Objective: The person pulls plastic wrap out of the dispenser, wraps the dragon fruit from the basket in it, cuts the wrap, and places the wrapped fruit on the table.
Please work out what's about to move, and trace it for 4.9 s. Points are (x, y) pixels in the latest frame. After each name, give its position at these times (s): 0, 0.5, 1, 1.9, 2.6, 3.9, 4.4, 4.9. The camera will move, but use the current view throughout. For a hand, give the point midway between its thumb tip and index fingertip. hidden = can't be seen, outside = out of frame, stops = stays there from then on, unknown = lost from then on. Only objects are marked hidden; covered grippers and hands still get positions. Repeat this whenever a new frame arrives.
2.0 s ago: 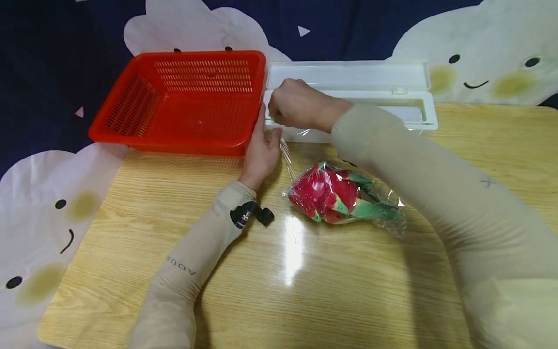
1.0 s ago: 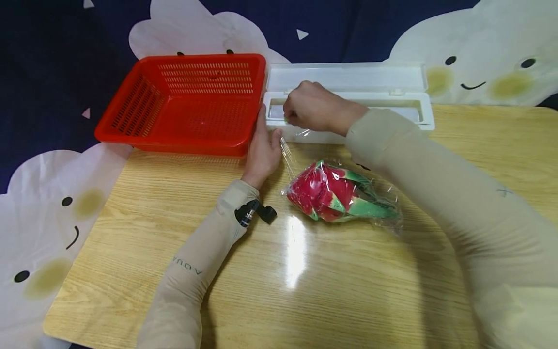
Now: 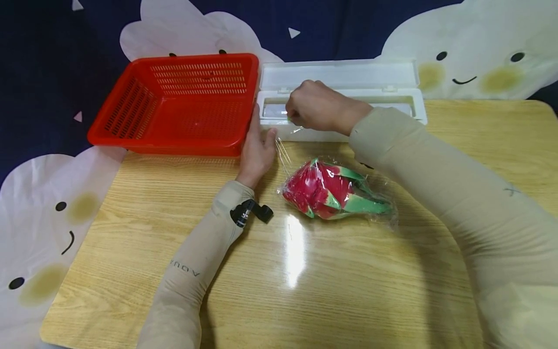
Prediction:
green slide cutter: (290, 119) (294, 119) (300, 119) (312, 119) (326, 119) (358, 119) (369, 119) (373, 119)
right hand: (297, 119) (301, 118) (306, 118) (316, 119) (329, 119) (361, 119) (370, 121) (374, 121)

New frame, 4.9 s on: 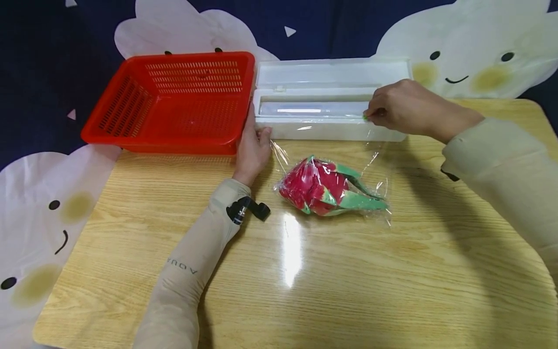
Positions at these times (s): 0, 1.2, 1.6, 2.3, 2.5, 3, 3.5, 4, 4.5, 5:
green slide cutter: (369, 117) (380, 117) (392, 117) (404, 117) (412, 117) stops
right hand: (370, 119) (382, 120) (394, 120) (408, 121) (414, 122) (416, 120) (416, 119) (416, 117) (416, 118) (421, 110)

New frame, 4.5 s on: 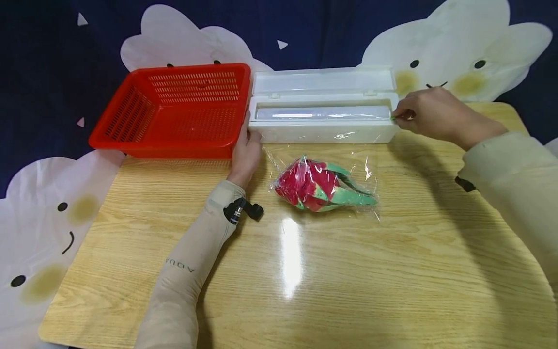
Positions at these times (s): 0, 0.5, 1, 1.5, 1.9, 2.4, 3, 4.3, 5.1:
sheet of clear plastic wrap: (323, 175) (323, 175) (323, 175) (323, 175) (323, 175) (319, 174) (320, 172) (321, 166) (319, 165)
left hand: (254, 118) (253, 116) (255, 120) (259, 133) (265, 145) (273, 147) (278, 148) stops
right hand: (399, 120) (402, 113) (400, 135) (378, 149) (372, 152) (368, 155) (372, 152) (374, 143) (376, 142)

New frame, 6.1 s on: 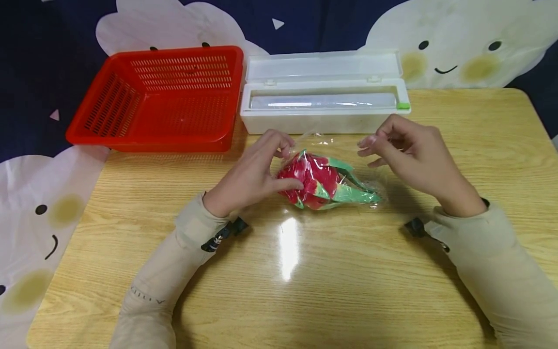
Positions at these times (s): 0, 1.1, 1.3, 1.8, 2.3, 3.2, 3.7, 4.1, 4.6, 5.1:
left hand: (298, 172) (299, 175) (300, 176) (304, 181) (308, 182) (313, 186) (314, 182) (319, 186) stops
right hand: (374, 145) (335, 177) (333, 182) (324, 192) (324, 196) (317, 185) (320, 187) (319, 186) (337, 156) (317, 134)

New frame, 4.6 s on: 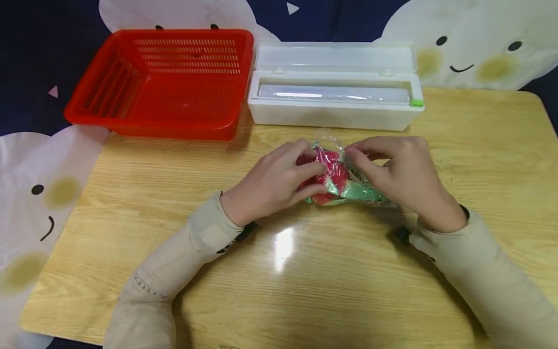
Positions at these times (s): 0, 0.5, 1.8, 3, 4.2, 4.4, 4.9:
left hand: (328, 183) (328, 183) (326, 181) (330, 173) (330, 173) (330, 173) (325, 172)
right hand: (350, 152) (329, 128) (325, 152) (344, 153) (353, 183) (359, 183) (362, 180)

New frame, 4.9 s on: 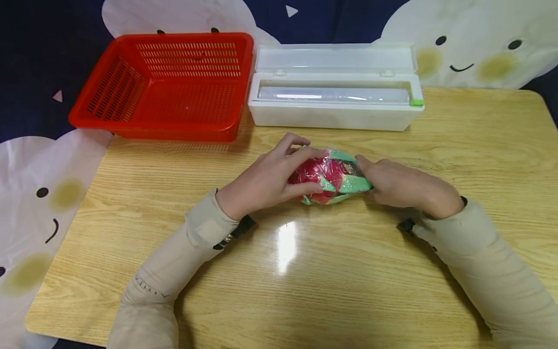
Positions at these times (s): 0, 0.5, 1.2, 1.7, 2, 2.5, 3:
left hand: (325, 172) (310, 173) (286, 179) (283, 182) (284, 177) (285, 172) (285, 176)
right hand: (363, 180) (362, 181) (358, 191) (368, 187) (368, 186) (367, 187) (370, 197)

